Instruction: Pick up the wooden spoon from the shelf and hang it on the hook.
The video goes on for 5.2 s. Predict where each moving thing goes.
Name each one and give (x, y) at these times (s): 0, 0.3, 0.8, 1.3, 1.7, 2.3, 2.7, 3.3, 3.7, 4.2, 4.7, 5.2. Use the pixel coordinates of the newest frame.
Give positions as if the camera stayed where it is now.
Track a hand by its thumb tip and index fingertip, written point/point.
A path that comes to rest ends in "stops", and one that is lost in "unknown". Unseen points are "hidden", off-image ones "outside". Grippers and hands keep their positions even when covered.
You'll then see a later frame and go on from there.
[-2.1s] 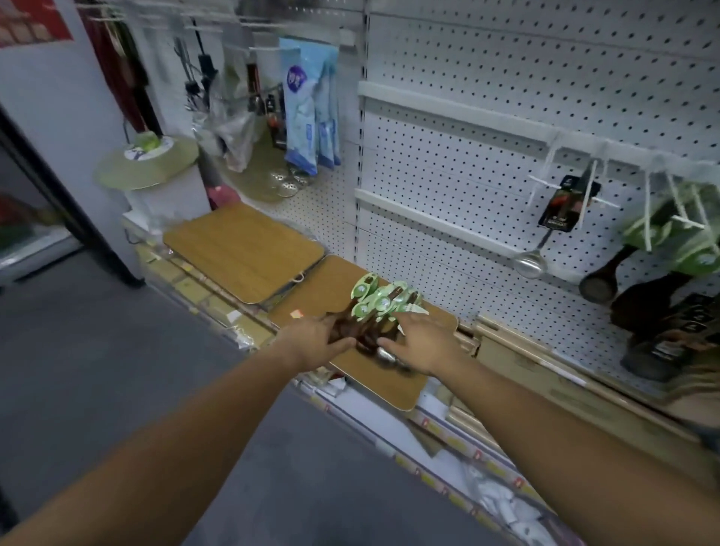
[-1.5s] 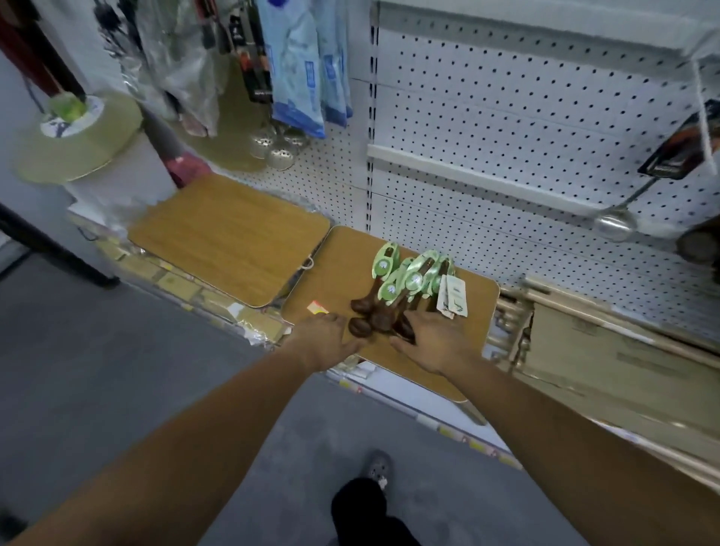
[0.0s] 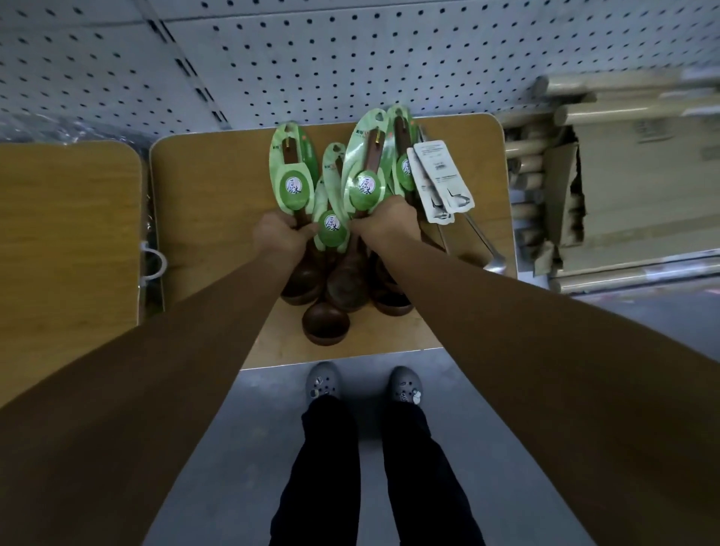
wooden spoon with green card: (297, 214) (281, 213) (256, 243) outside hidden hidden outside hidden hidden hidden outside outside
wooden spoon with green card: (360, 212) (351, 208) (370, 234) outside hidden hidden hidden hidden hidden hidden hidden hidden
left hand: (319, 224)/(298, 225) (292, 237)/(277, 232) (266, 281)/(275, 265) (676, 533)/(719, 445) outside outside outside unknown
right hand: (345, 222)/(369, 216) (343, 224)/(356, 231) (363, 260)/(369, 243) outside outside outside outside unknown

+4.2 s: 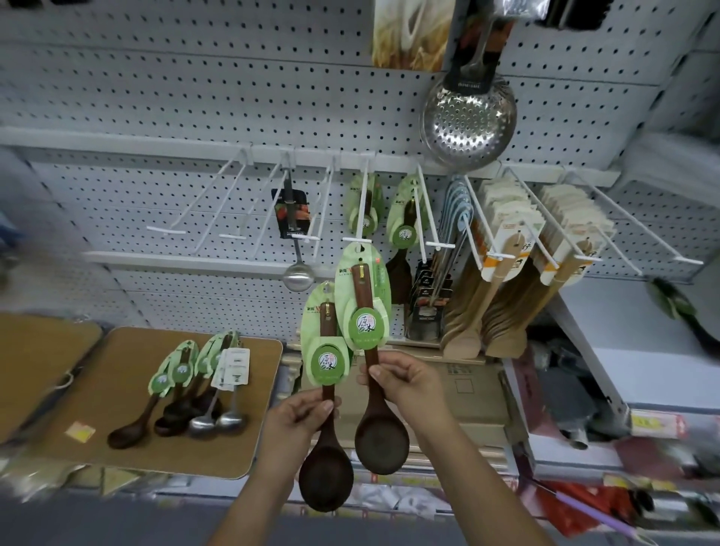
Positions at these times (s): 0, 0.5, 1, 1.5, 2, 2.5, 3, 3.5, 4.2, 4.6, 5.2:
wooden spoon with green card: (327, 394) (313, 405) (289, 405) (308, 405) (342, 401) (351, 363) (354, 360) (358, 356) (356, 303) (357, 268) (359, 258)
wooden spoon with green card: (371, 358) (357, 299) (354, 247) (353, 234) (353, 234) (353, 234) (353, 234) (353, 234) (353, 234) hidden hidden
left hand: (330, 406)/(333, 394) (314, 422)/(318, 407) (289, 427)/(293, 412) (307, 422)/(314, 411) (343, 417)/(347, 404) (354, 378)/(353, 363) (356, 374)/(356, 360) (358, 370)/(360, 357) (358, 314)/(356, 309) (360, 282)/(358, 280) (364, 267)/(358, 269)
right hand: (373, 372)/(369, 360) (360, 319)/(360, 313) (360, 272)/(363, 268) (357, 274)/(353, 273) (350, 357)/(349, 336) (354, 313)/(355, 300) (359, 311)/(360, 298) (366, 306)/(366, 294) (359, 252)/(367, 254) (361, 221)/(362, 231) (363, 210)/(367, 224)

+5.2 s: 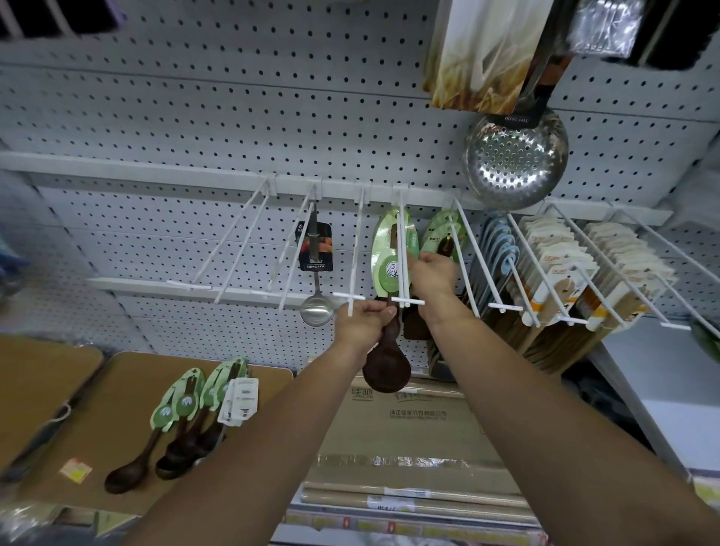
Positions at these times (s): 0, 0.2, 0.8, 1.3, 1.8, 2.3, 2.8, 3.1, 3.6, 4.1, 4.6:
wooden spoon with green card: (390, 299) (389, 296) (390, 284) stops
wooden spoon with green card: (156, 432) (156, 432) (156, 432) (156, 432) (156, 432) (156, 432) (156, 432) (156, 432) (148, 429) (89, 424) (73, 419)
wooden spoon with green card: (184, 418) (184, 418) (184, 418) (184, 418) (184, 418) (184, 418) (184, 418) (184, 418) (181, 419) (139, 410) (111, 435)
left hand: (395, 310)/(388, 311) (392, 310)/(388, 309) (356, 352)/(354, 346) (215, 439)/(189, 403) outside outside (109, 458)/(106, 451) (146, 447)/(141, 440) (144, 442)/(140, 439) (89, 442)/(86, 436) (63, 435)/(74, 427)
right hand: (395, 247)/(399, 262) (396, 250)/(399, 261) (404, 310)/(411, 316) (295, 414)/(309, 368) (9, 529)/(42, 457) (65, 487)/(96, 450) (151, 454)/(174, 439) (166, 423)/(180, 422) (181, 420)/(193, 409) (128, 414)/(137, 419) (95, 450)/(105, 443)

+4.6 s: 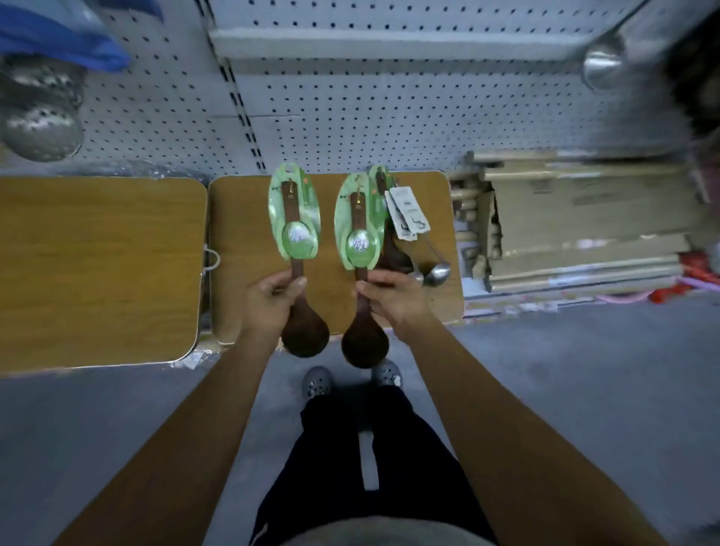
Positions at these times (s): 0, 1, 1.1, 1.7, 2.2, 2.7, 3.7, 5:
wooden spoon with green card: (297, 262) (698, 446) (714, 445) outside outside outside outside outside
wooden spoon with green card: (361, 271) outside outside outside outside outside outside outside
left hand: (305, 282)/(300, 271) (699, 479)/(687, 452) (719, 478)/(699, 444) outside outside outside outside outside
right hand: (356, 289)/(361, 281) outside outside outside outside outside outside outside

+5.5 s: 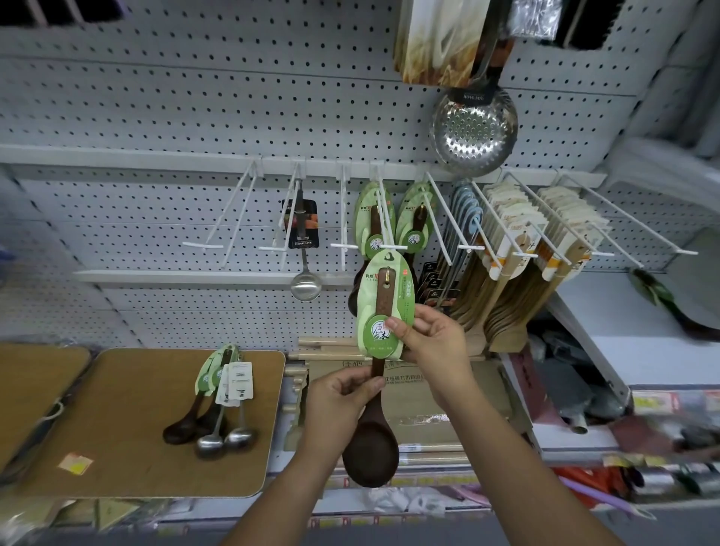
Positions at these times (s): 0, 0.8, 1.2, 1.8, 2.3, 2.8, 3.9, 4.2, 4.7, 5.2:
wooden spoon with green card: (378, 366) (377, 281) (375, 273) (363, 266) stops
wooden spoon with green card: (200, 396) (200, 396) (200, 396) (200, 396) (200, 396) (200, 396) (200, 396) (200, 396) (172, 406) (132, 410)
wooden spoon with green card: (218, 393) (218, 393) (218, 393) (218, 393) (218, 393) (218, 393) (218, 393) (218, 393) (204, 395) (181, 397)
left hand: (381, 381)/(381, 370) (380, 295)/(373, 291) (373, 293)/(367, 285) (306, 324)/(292, 315) (152, 403)/(121, 374) (54, 428)/(45, 400) (181, 407)/(171, 407) (199, 402)/(191, 399) (164, 418)/(165, 413) (126, 424)/(123, 418)
right hand: (388, 324)/(391, 311) (379, 253)/(384, 249) (381, 252)/(387, 255) (368, 321)/(373, 317) (228, 385)/(234, 340) (110, 425)/(140, 388) (200, 404)/(206, 405) (208, 400)/(209, 399) (198, 404)/(199, 399) (165, 411)/(170, 408)

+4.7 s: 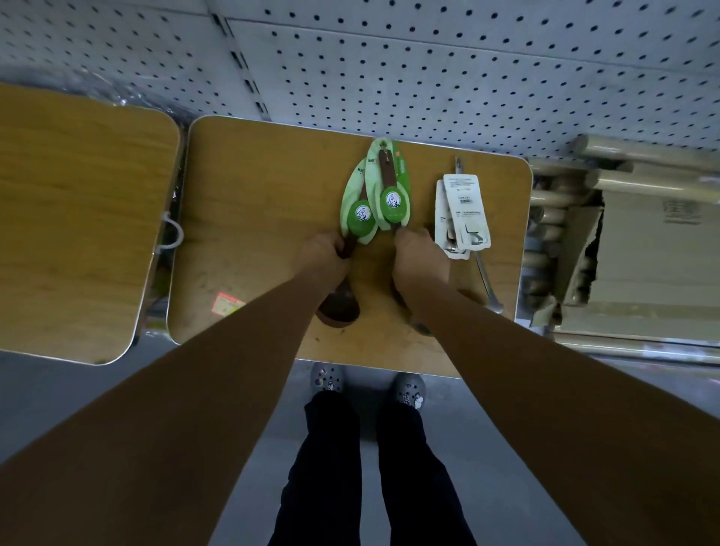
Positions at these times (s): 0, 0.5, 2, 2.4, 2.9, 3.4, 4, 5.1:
wooden spoon with green card: (351, 242) (300, 249) outside outside outside outside outside outside
wooden spoon with green card: (397, 229) (365, 230) outside outside outside outside hidden outside
left hand: (348, 263)/(344, 253) (302, 276)/(294, 266) outside outside outside unknown
right hand: (410, 254)/(403, 241) (359, 262)/(362, 255) outside outside outside unknown

